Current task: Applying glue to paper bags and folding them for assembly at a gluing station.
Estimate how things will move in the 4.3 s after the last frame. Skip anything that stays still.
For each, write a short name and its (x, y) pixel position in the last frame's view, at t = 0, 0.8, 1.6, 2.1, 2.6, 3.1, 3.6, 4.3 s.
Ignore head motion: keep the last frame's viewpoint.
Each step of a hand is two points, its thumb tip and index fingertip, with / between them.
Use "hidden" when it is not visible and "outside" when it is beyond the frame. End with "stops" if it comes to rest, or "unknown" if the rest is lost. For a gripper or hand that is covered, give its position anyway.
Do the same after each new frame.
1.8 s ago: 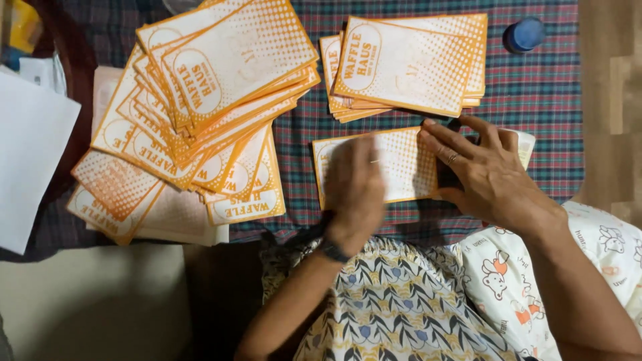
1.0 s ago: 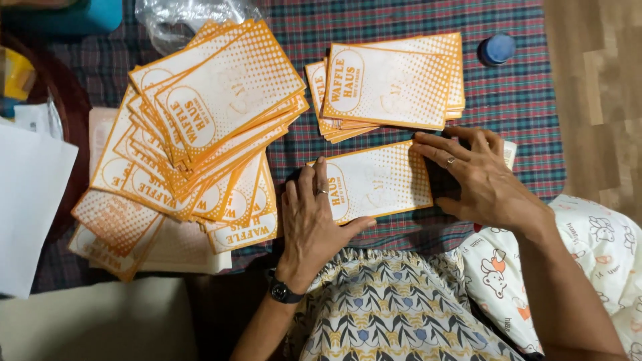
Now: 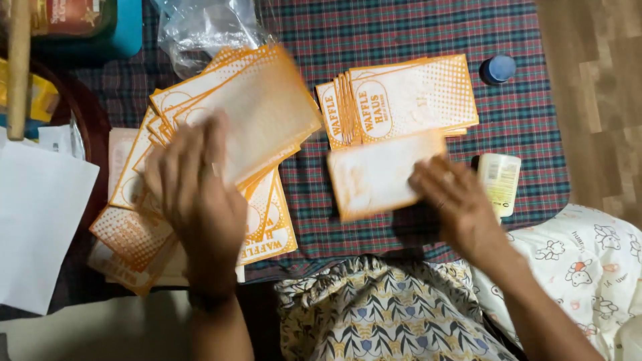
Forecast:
white glue bottle with red nozzle: (499, 183) (499, 183) (499, 183) (499, 183) (504, 189) (527, 175) (506, 166) (501, 169)
orange and white Waffle Haus paper bag: (389, 174) (389, 190) (390, 192) (388, 195) (390, 193) (375, 190) (375, 193) (380, 196)
left hand: (203, 169)/(216, 117) (394, 227)/(384, 188) (386, 218)/(380, 190) (376, 192)/(375, 184) (410, 200)/(401, 203) (400, 190)/(378, 175) (397, 193)/(415, 166) (435, 218)/(419, 169)
right hand: (445, 200)/(412, 178) (471, 210)/(443, 181) (461, 204)/(434, 204) (454, 202)/(428, 204) (493, 172)/(494, 151) (520, 179)/(526, 171) (488, 176)/(500, 175) (447, 214)/(438, 214)

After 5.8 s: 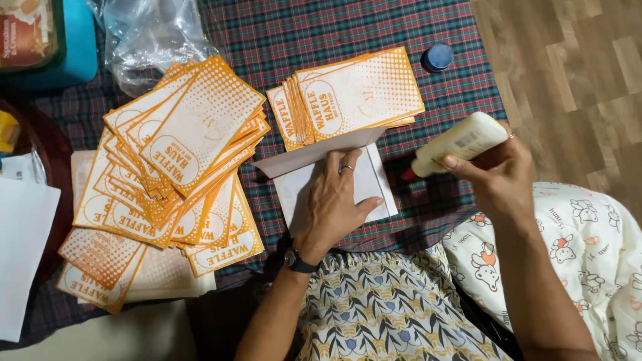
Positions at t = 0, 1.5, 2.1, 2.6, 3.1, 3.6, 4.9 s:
white glue bottle with red nozzle: (458, 145) (454, 181) (429, 195) (354, 218) (400, 177) (444, 154) (446, 156)
left hand: (380, 202)/(358, 149) (383, 213)/(356, 148) (357, 220)/(357, 159) (336, 160)/(351, 166) (349, 187)/(352, 188) (365, 244)/(366, 243) (319, 233)/(316, 227)
right hand: (446, 162)/(466, 132) (455, 199)/(468, 174) (419, 212)/(437, 190) (350, 231)/(361, 208) (395, 188)/(408, 167) (453, 144)/(465, 129) (385, 207)/(376, 194)

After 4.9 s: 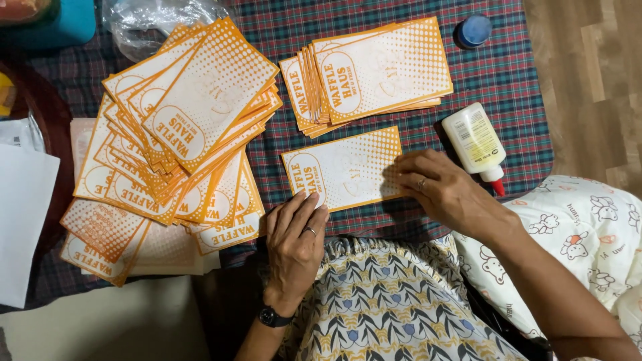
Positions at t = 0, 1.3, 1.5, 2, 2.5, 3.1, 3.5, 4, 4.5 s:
orange and white Waffle Haus paper bag: (345, 170) (344, 174) (343, 174) (356, 196) (188, 94) (186, 100) stops
orange and white Waffle Haus paper bag: (384, 70) (384, 70) (384, 70) (384, 80) (351, 175) (355, 173) (353, 172) (350, 176) (350, 178)
left hand: (327, 215)/(325, 209) (358, 199)/(292, 153) (364, 210)/(291, 151) (380, 242)/(368, 188) (234, 120)/(195, 86) (368, 213)/(353, 170) (355, 193)/(349, 191) (362, 183)/(338, 167) (384, 177)/(382, 169)
right hand: (400, 192)/(391, 177) (403, 196)/(381, 135) (406, 195)/(383, 135) (394, 130)/(378, 90) (366, 213)/(351, 193) (430, 178)/(406, 158) (444, 171)/(424, 154) (425, 174)/(383, 160) (414, 194)/(408, 181)

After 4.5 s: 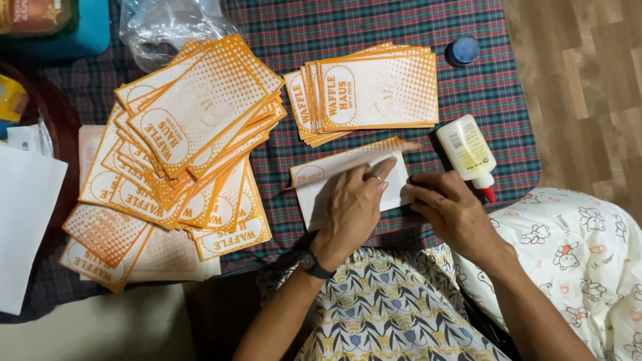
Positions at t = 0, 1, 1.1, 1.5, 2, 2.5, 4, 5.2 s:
white glue bottle with red nozzle: (466, 151) (466, 151) (466, 151) (466, 151) (468, 154) (460, 157) (471, 191) (417, 186)
left hand: (384, 184)/(382, 178) (405, 214)/(396, 155) (406, 217)/(396, 156) (403, 217)/(396, 157) (403, 197)/(379, 145) (400, 211)/(377, 142) (392, 207)/(371, 181) (378, 184)/(379, 177)
right hand: (414, 201)/(407, 188) (416, 205)/(413, 187) (419, 211)/(419, 189) (415, 209)/(413, 185) (465, 167)/(477, 140) (444, 174)/(474, 146) (458, 209)/(475, 189) (422, 199)/(439, 168)

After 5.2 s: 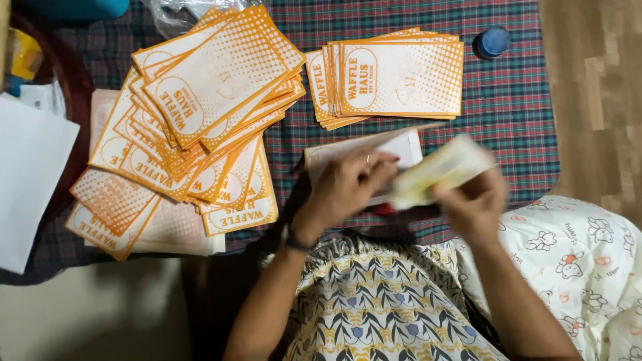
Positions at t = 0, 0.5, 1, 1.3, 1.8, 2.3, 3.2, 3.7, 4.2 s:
white glue bottle with red nozzle: (439, 173) (494, 159) (502, 148) stops
left hand: (397, 170)/(397, 164) (352, 215)/(347, 211) (341, 216)/(342, 205) (347, 213)/(338, 217) (345, 214)/(342, 209) (343, 216)/(342, 209) (347, 173)/(344, 146) (376, 214)/(313, 152) (388, 239)/(378, 168)
right hand: (437, 191)/(458, 160) (498, 154)/(527, 112) (422, 202)/(417, 190) (423, 200)/(420, 193) (420, 199)/(413, 188) (424, 194)/(410, 140) (424, 193)/(407, 133) (422, 197)/(410, 133) (423, 124)/(406, 86)

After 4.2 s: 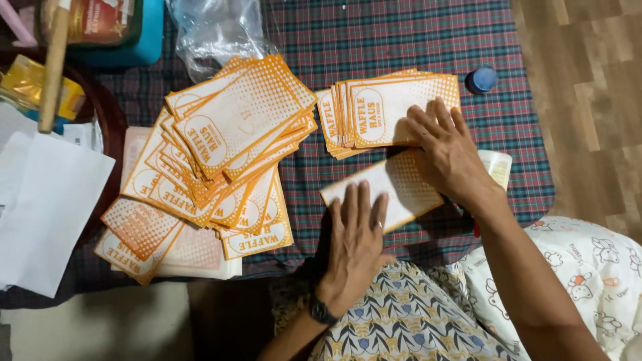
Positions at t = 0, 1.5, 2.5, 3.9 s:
white glue bottle with red nozzle: (495, 171) (495, 171) (495, 171) (474, 151)
orange and white Waffle Haus paper bag: (382, 194) (248, 115) stops
orange and white Waffle Haus paper bag: (406, 111) (383, 186) (382, 190) (379, 189)
left hand: (396, 259)/(385, 192) (390, 215)/(383, 191) (432, 224)/(432, 225) (425, 221)/(397, 154)
right hand: (424, 151)/(406, 118) (452, 201)/(433, 185) (424, 199)/(410, 168) (461, 164)/(487, 155)

